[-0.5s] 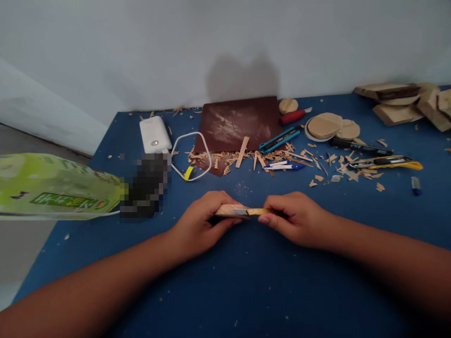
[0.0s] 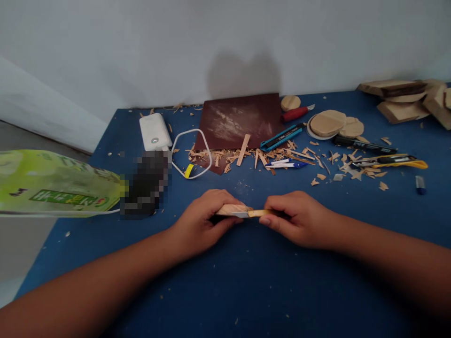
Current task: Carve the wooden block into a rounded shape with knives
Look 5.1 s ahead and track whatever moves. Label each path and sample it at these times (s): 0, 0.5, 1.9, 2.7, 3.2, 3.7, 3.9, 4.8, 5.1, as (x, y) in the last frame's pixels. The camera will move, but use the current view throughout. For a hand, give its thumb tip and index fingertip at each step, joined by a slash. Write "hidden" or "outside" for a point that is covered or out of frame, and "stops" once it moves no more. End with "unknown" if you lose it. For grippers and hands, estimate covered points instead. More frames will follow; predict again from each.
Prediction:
round wooden block: (231, 210) (231, 210) (232, 215) (235, 214) (226, 202) (230, 202) (232, 207) stops
slim yellow-handled carving knife: (258, 213) (258, 213) (259, 215) (262, 201) (263, 188) (263, 191) (261, 192) (262, 193) (263, 201)
left hand: (239, 218)/(246, 210) (239, 219)/(246, 211) (241, 221)/(251, 210) (245, 223)/(246, 216) (241, 213)/(237, 197) (241, 213)/(244, 200) (242, 217)/(249, 203) (242, 217)/(241, 210) (242, 217)/(244, 207)
right hand: (261, 222)/(271, 225) (261, 222)/(269, 224) (262, 224)/(271, 229) (261, 206)/(272, 208) (263, 194)/(272, 200) (264, 199)/(276, 209) (263, 202)/(273, 210) (262, 202)/(271, 210) (265, 211)/(268, 216)

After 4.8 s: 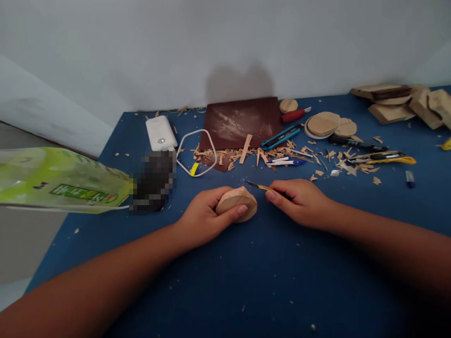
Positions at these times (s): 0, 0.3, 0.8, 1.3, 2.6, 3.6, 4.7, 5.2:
round wooden block: (237, 203) (237, 202) (236, 200) (235, 198) (228, 190) (232, 191) (240, 228) (239, 225)
slim yellow-handled carving knife: (264, 188) (266, 194) (264, 198) (264, 197) (264, 192) (264, 195) (268, 218) (268, 205)
left hand: (247, 208)/(245, 203) (246, 209)/(247, 201) (246, 209)/(250, 198) (244, 206)/(248, 196) (238, 196)/(240, 189) (242, 199)/(242, 190) (249, 232)/(246, 221) (247, 222)/(242, 218)
right hand: (265, 195)/(273, 204) (268, 202)/(271, 209) (266, 206)/(274, 212) (265, 205)/(273, 211) (266, 202)/(273, 209) (265, 204)/(282, 211) (269, 227)/(285, 225) (267, 213)/(280, 212)

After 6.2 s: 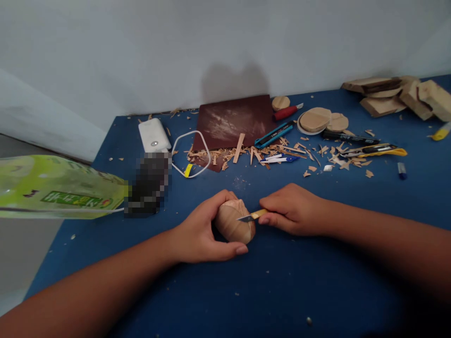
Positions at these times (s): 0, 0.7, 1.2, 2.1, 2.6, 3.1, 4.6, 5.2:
round wooden block: (235, 222) (230, 227) (231, 226) (226, 215) (225, 207) (202, 193) (206, 206) (206, 208)
slim yellow-handled carving knife: (259, 214) (256, 194) (254, 221) (258, 181) (261, 182) (260, 187) stops
left hand: (247, 252)/(241, 215) (246, 257)/(233, 219) (245, 255)/(234, 219) (240, 249)/(228, 206) (240, 232)/(226, 189) (189, 189)/(218, 174) (208, 200)/(224, 191) (206, 204)/(225, 192)
right hand: (259, 224)/(275, 222) (258, 202)/(272, 204) (254, 230)/(271, 225) (260, 190)/(273, 196) (259, 193)/(267, 193) (259, 195)/(266, 195) stops

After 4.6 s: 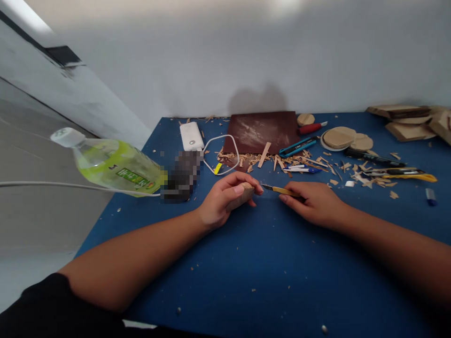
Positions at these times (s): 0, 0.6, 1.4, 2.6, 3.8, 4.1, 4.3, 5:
slim yellow-handled carving knife: (282, 191) (282, 191) (282, 191) (282, 191) (286, 172) (357, 130) outside outside
left hand: (245, 190)/(256, 186) (243, 193)/(257, 187) (235, 191)/(256, 186) (237, 191)/(256, 186) (266, 210)/(259, 186) (267, 211)/(261, 186) (269, 212)/(263, 187) (254, 182)/(251, 171)
right hand: (281, 199)/(288, 202) (281, 199)/(288, 202) (281, 199)/(288, 202) (281, 199)/(286, 201) (279, 179)/(290, 187) (338, 139)/(337, 153) outside/(419, 173) outside/(415, 237)

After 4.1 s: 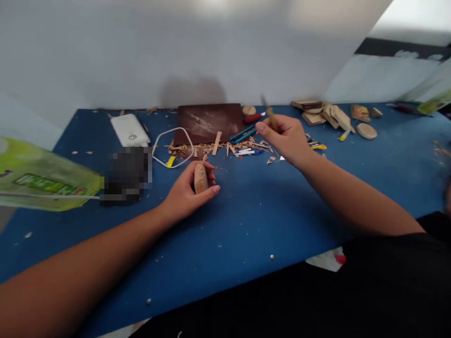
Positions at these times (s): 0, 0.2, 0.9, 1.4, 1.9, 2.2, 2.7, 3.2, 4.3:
round wooden block: (201, 178) (203, 178) (196, 179) (163, 159) (172, 163) (175, 165) (179, 163) (181, 163) (188, 171)
slim yellow-handled carving knife: (271, 116) (343, 133) (343, 212) (271, 217) (236, 228) (303, 189) (279, 152) (247, 123) (247, 147)
left hand: (220, 190)/(213, 170) (222, 190)/(215, 171) (204, 166)/(202, 158) (163, 141)/(159, 135) (175, 146)/(172, 141) (180, 150)/(178, 145) (198, 165)/(193, 154) (201, 170)/(196, 157) (207, 180)/(201, 161)
right hand: (260, 123)/(265, 135) (322, 134)/(311, 144) (333, 202)/(317, 186) (258, 205)/(235, 185) (226, 222)/(212, 203) (285, 183)/(263, 171) (265, 145)/(251, 141) (243, 109)/(221, 139) (228, 150)/(221, 169)

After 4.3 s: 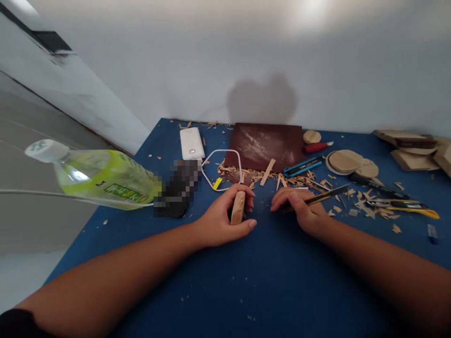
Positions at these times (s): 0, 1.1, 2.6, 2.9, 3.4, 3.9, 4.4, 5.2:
round wooden block: (238, 207) (238, 211) (244, 221) (243, 220) (238, 216) (242, 219) (240, 216) (242, 220)
slim yellow-handled carving knife: (317, 198) (302, 187) (260, 226) (259, 219) (265, 196) (261, 218) (262, 207) (264, 200)
left hand: (256, 226)/(254, 199) (256, 234)/(254, 205) (261, 241)/(256, 205) (259, 237)/(255, 207) (254, 229)/(249, 205) (256, 235)/(253, 209) stops
right hand: (288, 194)/(273, 211) (283, 189)/(275, 214) (263, 236)/(277, 241) (260, 228)/(272, 237) (264, 203)/(274, 221) (261, 228)/(279, 234) (264, 211)/(273, 223) (265, 204)/(273, 219)

